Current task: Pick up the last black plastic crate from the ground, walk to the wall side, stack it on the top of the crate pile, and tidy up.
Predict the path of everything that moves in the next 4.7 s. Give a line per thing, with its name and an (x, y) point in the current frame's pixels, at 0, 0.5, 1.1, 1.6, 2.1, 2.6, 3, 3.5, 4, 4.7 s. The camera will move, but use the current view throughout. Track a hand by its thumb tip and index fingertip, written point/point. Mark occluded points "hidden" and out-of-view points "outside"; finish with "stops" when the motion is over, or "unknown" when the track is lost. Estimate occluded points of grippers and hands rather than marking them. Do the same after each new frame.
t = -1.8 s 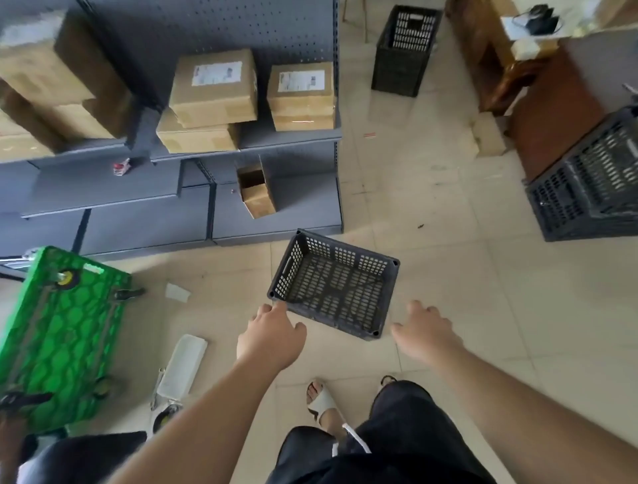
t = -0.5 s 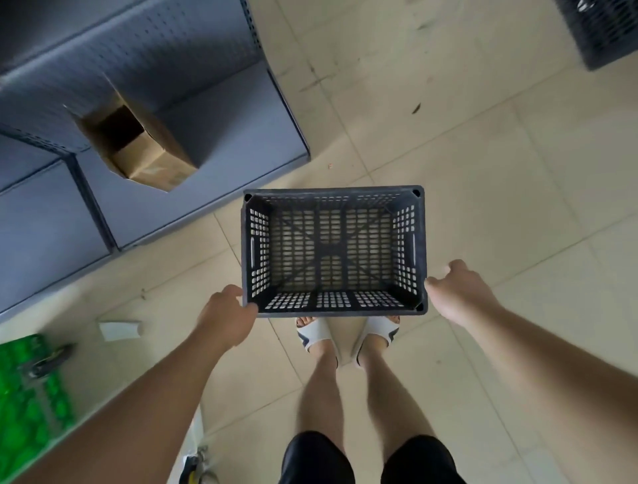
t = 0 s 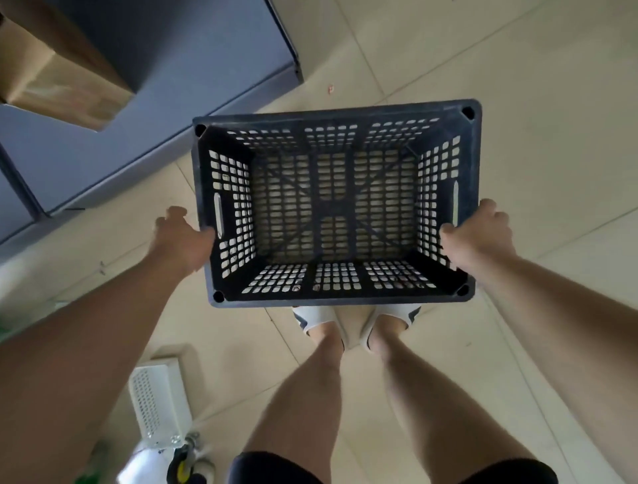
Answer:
black plastic crate: (335, 205) (336, 205) (429, 255) hidden hidden hidden hidden hidden hidden hidden
left hand: (210, 227)/(182, 210) (225, 214)/(227, 216) (222, 210)/(230, 223) unknown
right hand: (449, 224)/(479, 211) (457, 207)/(456, 203) outside unknown

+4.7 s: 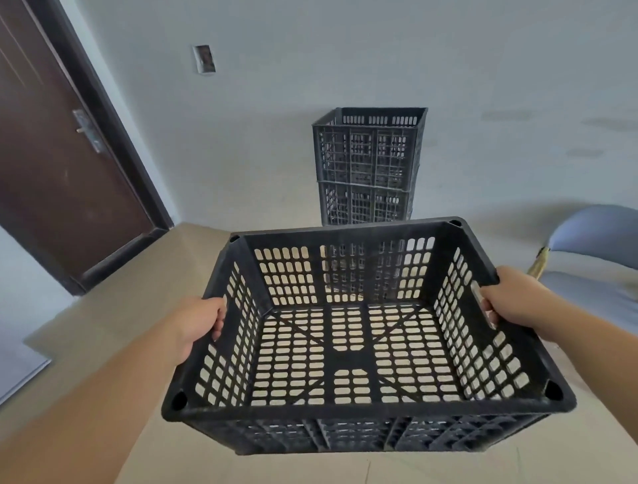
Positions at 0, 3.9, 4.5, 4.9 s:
black plastic crate: (357, 337) (363, 74) stops
left hand: (219, 310)/(219, 322) (315, 36)/(323, 47) (315, 80)/(322, 89) (313, 83)/(316, 87)
right hand: (483, 292)/(484, 297) (431, 44)/(429, 50) (416, 84)/(416, 84) (416, 84)/(416, 85)

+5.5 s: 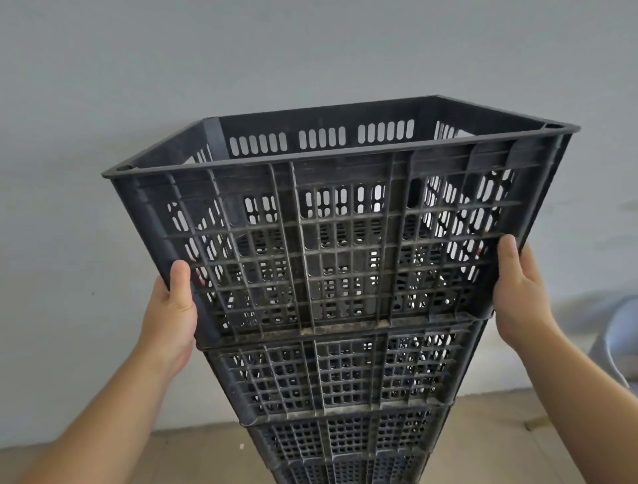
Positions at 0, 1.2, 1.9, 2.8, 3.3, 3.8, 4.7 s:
black plastic crate: (337, 222) (338, 225) (335, 232) (345, 231) (360, 218) (348, 216) (331, 195)
left hand: (175, 259)/(181, 257) (171, 262)/(173, 266) (176, 271)/(182, 277) (299, 95)/(298, 98) (291, 155)/(302, 173) (323, 147)/(320, 153) (216, 136)/(221, 140)
right hand: (508, 237)/(490, 235) (506, 242)/(489, 250) (497, 251)/(490, 266) (392, 98)/(386, 139) (379, 134)/(351, 129) (360, 134)/(358, 163) (422, 124)/(429, 108)

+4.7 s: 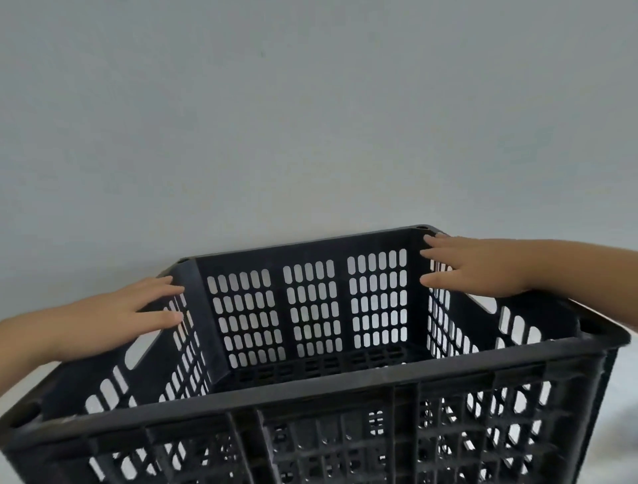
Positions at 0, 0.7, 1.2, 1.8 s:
black plastic crate: (321, 369) (315, 362) (316, 341) (326, 341)
left hand: (176, 319)/(191, 299) (202, 295)/(199, 260) (296, 270)/(290, 249) (299, 281)/(288, 234)
right hand: (420, 279)/(422, 248) (390, 264)/(385, 232) (314, 259)/(321, 227) (319, 264)/(325, 233)

